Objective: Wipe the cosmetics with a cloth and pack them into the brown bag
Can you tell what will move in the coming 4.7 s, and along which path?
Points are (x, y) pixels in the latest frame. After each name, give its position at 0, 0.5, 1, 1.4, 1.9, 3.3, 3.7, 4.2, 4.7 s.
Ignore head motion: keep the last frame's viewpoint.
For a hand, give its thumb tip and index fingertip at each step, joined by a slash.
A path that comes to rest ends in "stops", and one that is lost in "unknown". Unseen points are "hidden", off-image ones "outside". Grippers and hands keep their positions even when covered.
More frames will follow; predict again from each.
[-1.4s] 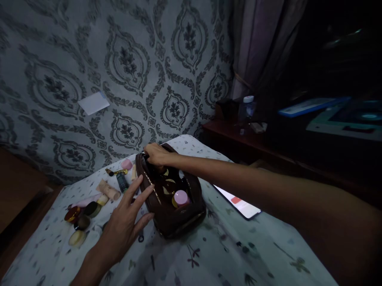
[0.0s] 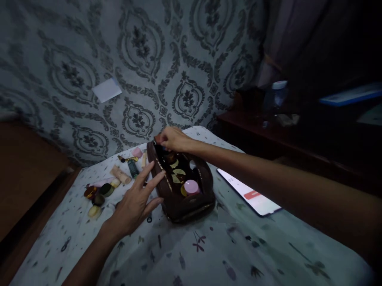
cream-yellow tube with silver cap: (144, 160) (144, 160) (144, 160) (143, 157) (135, 165) (132, 215) (132, 224) (132, 231) (128, 229)
small white cloth: (109, 210) (109, 210) hidden hidden hidden (91, 223) (94, 239) (104, 240) (95, 242)
left hand: (158, 195)/(164, 172) (148, 207)/(147, 182) (139, 164)/(140, 166) (143, 162)/(140, 159) (136, 169)/(129, 168) (96, 210)/(104, 208) (101, 213)/(104, 227) (113, 236)/(123, 227) (105, 237)/(113, 228)
right hand: (165, 145)/(161, 148) (154, 147)/(156, 151) (126, 234)/(123, 240) (136, 235)/(135, 236) (140, 229)/(135, 222) (125, 227)/(128, 230) (125, 236)/(123, 228) (121, 239)/(121, 238) (119, 234)/(127, 245)

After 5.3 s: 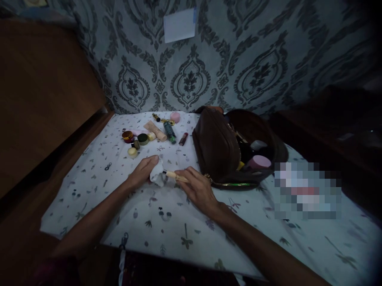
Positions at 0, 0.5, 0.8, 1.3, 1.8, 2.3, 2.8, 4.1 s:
cream-yellow tube with silver cap: (174, 176) (177, 171) (176, 172) (174, 174) (171, 170) (174, 171) (175, 170) (175, 168)
small white cloth: (158, 175) (154, 167) (153, 177) (150, 178) (149, 178) (149, 177) (150, 177) (147, 179)
left hand: (160, 156)/(157, 171) (155, 165)/(162, 160) (163, 165)/(165, 162) (157, 156)/(155, 170) (155, 154)/(154, 169) (155, 154)/(154, 168) (156, 154)/(154, 167) (157, 157)/(159, 156)
right hand: (178, 180)/(173, 174) (181, 176)/(177, 172) (179, 177)/(175, 172) (175, 181)/(174, 171) (177, 176)/(177, 172) (178, 180)/(181, 168) (177, 178)/(180, 168) (181, 173)/(181, 173)

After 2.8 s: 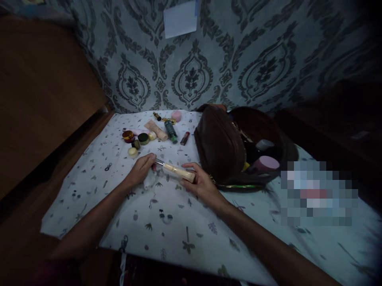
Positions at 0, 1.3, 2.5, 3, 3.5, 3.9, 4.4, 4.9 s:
cream-yellow tube with silver cap: (176, 171) (176, 169) (194, 175) (194, 162) (191, 160) (175, 157) (168, 163) (173, 159)
small white cloth: (150, 178) (147, 181) hidden (149, 176) (164, 174) (167, 171) (166, 177) (175, 179)
left hand: (156, 155)/(154, 168) (157, 158)/(159, 157) (170, 179)/(166, 174) (148, 184)/(153, 172) (170, 169)/(167, 163) (168, 170)/(165, 160) (171, 172)/(173, 163) (176, 179)/(165, 172)
right hand: (178, 180)/(182, 169) (182, 174)/(182, 174) (180, 178)/(175, 169) (184, 173)/(181, 172) (176, 182)/(182, 177) (176, 179)/(175, 178) (173, 184)/(177, 183) (174, 182)/(181, 183)

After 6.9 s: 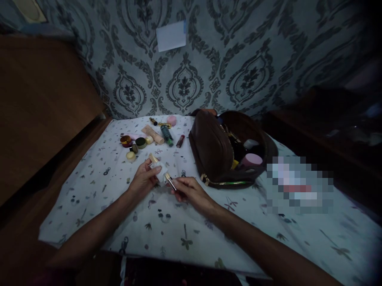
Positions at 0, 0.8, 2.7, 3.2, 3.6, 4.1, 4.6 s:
cream-yellow tube with silver cap: (163, 172) (162, 169) (190, 170) (177, 174) (172, 175) (231, 159) (332, 120)
small white cloth: (159, 172) (162, 175) (160, 183) (148, 170) hidden hidden hidden
left hand: (164, 167)/(160, 160) (163, 164)/(156, 162) (165, 174)/(165, 171) (157, 173)/(152, 169) unknown
right hand: (171, 180)/(172, 192) (173, 179)/(174, 185) (202, 162)/(194, 167) (188, 176)/(191, 185) (186, 182)/(182, 189) (261, 161)/(252, 170) (375, 110)/(346, 127)

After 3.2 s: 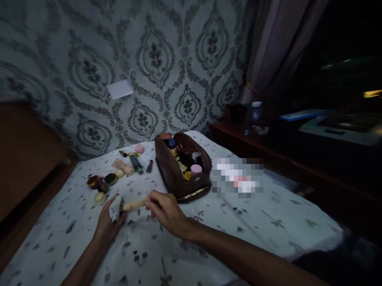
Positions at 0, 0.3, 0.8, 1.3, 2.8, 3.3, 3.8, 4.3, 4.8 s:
cream-yellow tube with silver cap: (135, 204) (129, 208) (158, 180) (210, 138) hidden hidden hidden hidden hidden
right hand: (145, 203)/(150, 211) (142, 210)/(142, 218) (176, 176)/(175, 184) (221, 130)/(219, 140) (168, 142)/(164, 142) (169, 141)/(164, 139) (169, 136)/(166, 130) (173, 144)/(172, 142) (137, 205)/(133, 203)

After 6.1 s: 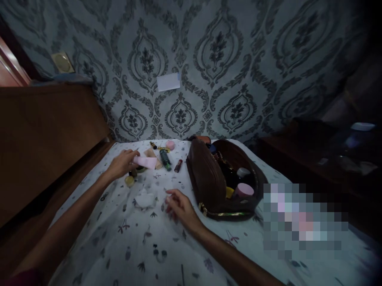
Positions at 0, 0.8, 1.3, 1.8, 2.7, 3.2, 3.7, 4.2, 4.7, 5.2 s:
small white cloth: (145, 200) (145, 195) (146, 191) (148, 198) (143, 201) (145, 209) stops
pink tube with silver cap: (145, 162) (173, 190) (173, 192) (172, 193) stops
left hand: (137, 164)/(140, 159) (157, 196)/(159, 181) (147, 192)/(150, 182) (153, 200)/(154, 195) (147, 202)/(149, 188) (144, 191)/(144, 205) (147, 195)/(147, 197) (146, 192)/(149, 200) (147, 195)/(149, 199) (148, 194)/(148, 202)
right hand: (166, 197)/(165, 195) (172, 188)/(173, 188) (174, 187)/(175, 189) (172, 190)/(172, 191) (170, 190)/(169, 189) stops

